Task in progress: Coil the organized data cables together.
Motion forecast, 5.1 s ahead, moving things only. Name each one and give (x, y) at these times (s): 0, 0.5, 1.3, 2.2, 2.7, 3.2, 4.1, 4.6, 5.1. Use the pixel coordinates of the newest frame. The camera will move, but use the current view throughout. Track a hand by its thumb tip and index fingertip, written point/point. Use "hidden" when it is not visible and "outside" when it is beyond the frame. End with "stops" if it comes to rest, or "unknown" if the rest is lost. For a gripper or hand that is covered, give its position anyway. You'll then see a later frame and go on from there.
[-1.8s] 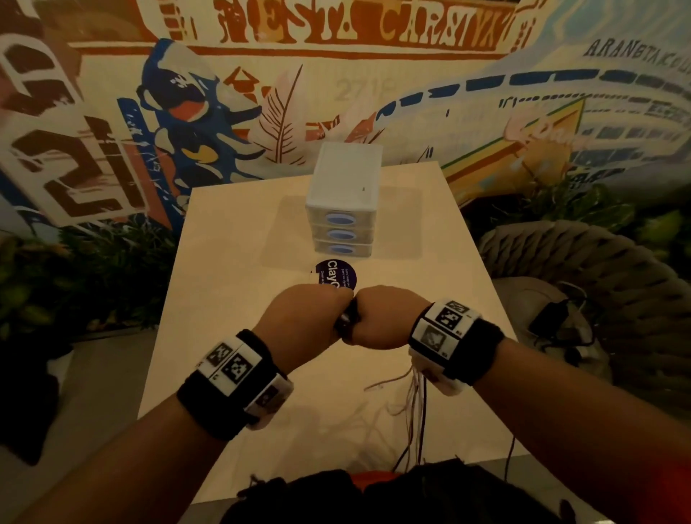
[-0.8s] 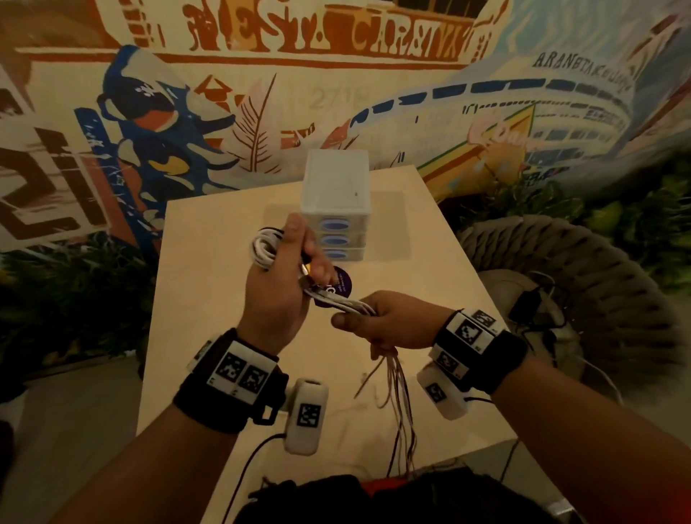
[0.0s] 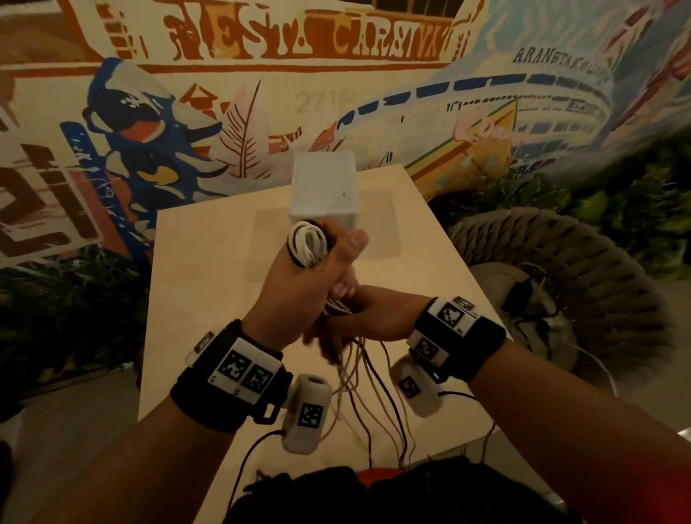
bundle of black and white data cables: (313, 257) (301, 287) (339, 323) (343, 329) (339, 322) (328, 304) (315, 270) (271, 247) (292, 272)
left hand: (359, 235)/(344, 258) (331, 278)/(323, 277) (346, 320)/(327, 319) (345, 331)/(339, 321) (336, 322)/(334, 309) (301, 307)/(296, 318) (348, 275)/(364, 234) (295, 219)/(290, 255) (324, 264)/(307, 284)
right hand: (313, 329)/(312, 333) (346, 308)/(368, 337) (352, 305)/(363, 331) (348, 337)/(361, 344) (338, 333)/(354, 335) (324, 322)/(343, 315) (314, 307)/(327, 313) (326, 315)/(354, 329) (354, 311)/(380, 336)

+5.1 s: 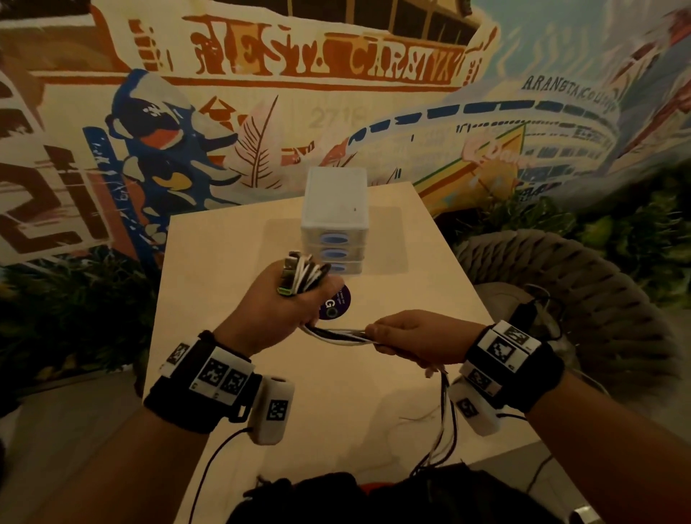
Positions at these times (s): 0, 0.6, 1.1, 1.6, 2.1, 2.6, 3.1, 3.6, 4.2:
bundle of black and white data cables: (306, 284) (290, 257) (331, 312) (346, 324) (353, 342) (352, 338) (344, 301) (318, 279) (321, 289)
left hand: (338, 278)/(321, 297) (325, 248)/(321, 247) (346, 322)/(346, 301) (345, 334)/(341, 312) (353, 350)/(343, 338) (342, 338)/(338, 332) (356, 341)/(350, 278) (358, 279)/(365, 291) (353, 303)/(346, 289)
right hand: (364, 326)/(388, 352) (333, 326)/(351, 339) (352, 304)/(370, 333) (351, 302)/(368, 331) (344, 365)/(361, 358) (357, 364)/(375, 350) (354, 328)/(366, 332) (316, 325)/(322, 322) (356, 323)/(359, 350)

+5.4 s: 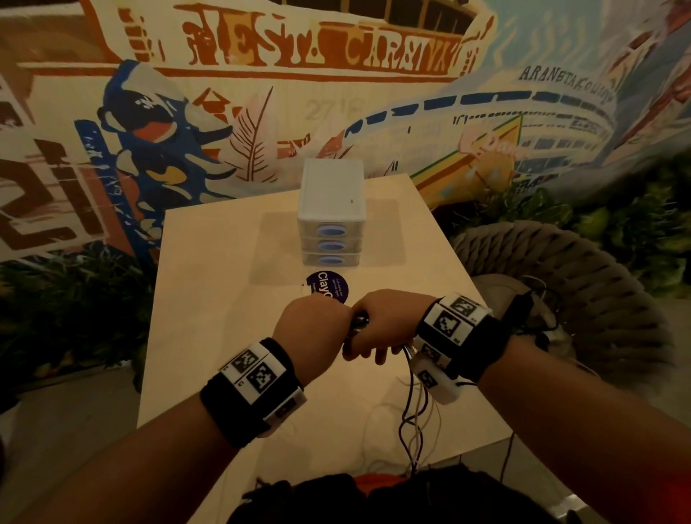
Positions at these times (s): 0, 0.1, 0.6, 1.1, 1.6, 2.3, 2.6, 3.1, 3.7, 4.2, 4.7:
bundle of black and white data cables: (355, 327) (355, 328) (353, 337) (354, 286) (320, 274) (305, 262) (317, 267) (325, 289) (356, 327) (364, 345) (347, 340)
left hand: (343, 329)/(339, 327) (340, 331)/(335, 334) (335, 334)/(334, 340) (359, 327)/(340, 257) (355, 271)/(366, 272) (341, 260)/(328, 277) (341, 266)/(339, 264) (347, 295)/(337, 293) (351, 324)/(345, 316) (344, 339)/(336, 341) (344, 344)/(335, 343)
right hand: (343, 354)/(349, 347) (347, 358)/(353, 350) (346, 355)/(365, 353) (360, 311)/(363, 311) (326, 315)/(313, 287) (351, 307)/(359, 335) (351, 304)/(346, 321) (340, 305)/(347, 333) (364, 289)/(361, 320) (332, 342)/(349, 345) (343, 354)/(356, 352)

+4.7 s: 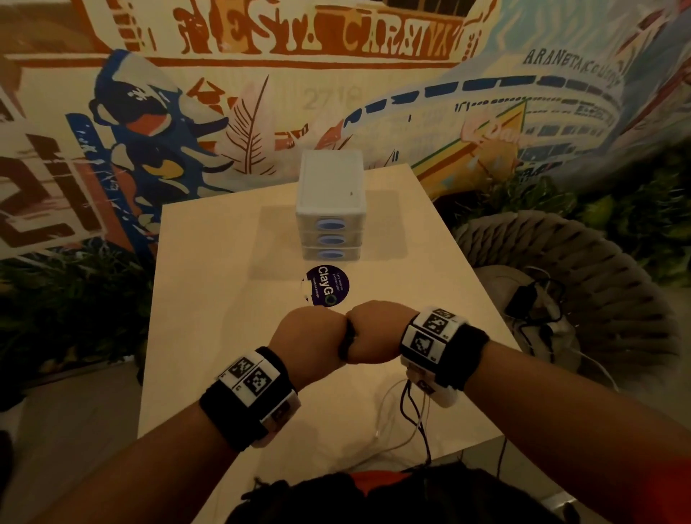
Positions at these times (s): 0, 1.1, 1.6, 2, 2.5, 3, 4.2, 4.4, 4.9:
bundle of black and white data cables: (348, 337) (306, 253) (334, 287) (347, 304) (355, 320) (355, 334) (354, 281) (342, 276) (319, 270)
left hand: (345, 341)/(335, 341) (321, 232)/(326, 235) (350, 299)/(335, 294) (346, 315)/(352, 297) (347, 322)/(345, 312) (349, 336)/(342, 326) (346, 323)/(323, 253) (355, 298)/(358, 277) (352, 274)/(354, 274)
right hand: (344, 352)/(357, 349) (338, 295)/(352, 323) (358, 297)/(369, 323) (360, 280)/(369, 314) (348, 340)/(351, 339) (344, 364)/(347, 353) (355, 309)/(361, 312) (344, 309)/(339, 305) (324, 324)/(311, 292)

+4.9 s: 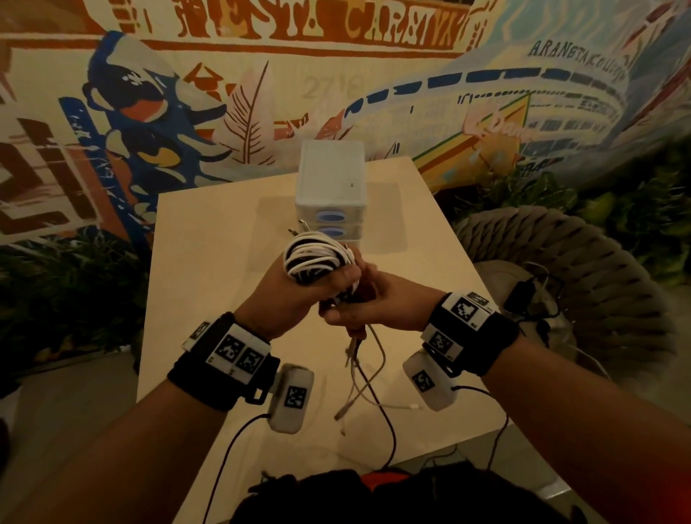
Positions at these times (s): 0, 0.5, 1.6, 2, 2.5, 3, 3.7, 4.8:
bundle of black and white data cables: (320, 263) (324, 281) (360, 331) (364, 343) (338, 311) (317, 283) (302, 260) (355, 317)
left hand: (354, 267)/(355, 267) (345, 293)/(346, 290) (353, 320)/(354, 311) (344, 328)/(339, 324) (343, 330)/(345, 257) (348, 285)/(360, 275) (329, 259)/(330, 254) (348, 319)/(343, 306)
right hand: (324, 317)/(311, 285) (348, 315)/(359, 337) (338, 301)/(351, 347) (340, 356)/(352, 354) (341, 336)/(353, 338) (322, 325)/(318, 319) (335, 306)/(350, 329) (331, 278)/(357, 330)

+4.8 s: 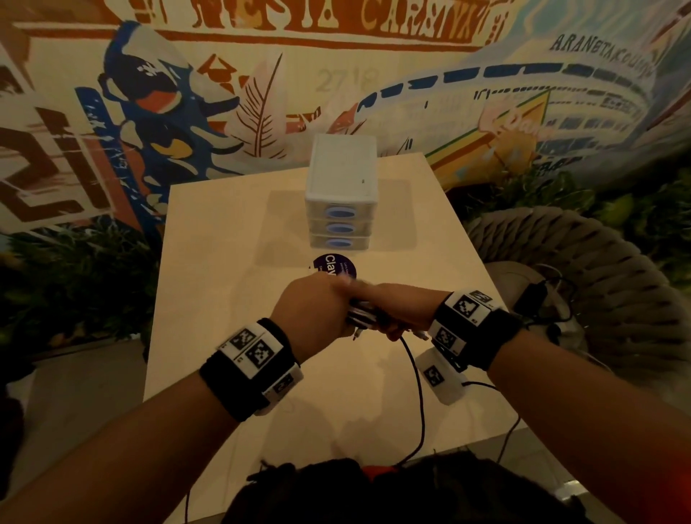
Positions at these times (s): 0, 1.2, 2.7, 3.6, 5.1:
bundle of black and white data cables: (363, 316) (359, 275) (324, 262) (364, 341) (358, 301)
left hand: (355, 318)/(350, 304) (355, 320)/(338, 268) (358, 273)/(354, 265) (346, 342)/(360, 327) (353, 321)/(335, 272)
right hand: (339, 276)/(364, 329) (365, 306)/(351, 301) (342, 334)/(328, 315) (346, 350)/(336, 341) (369, 322)/(345, 310)

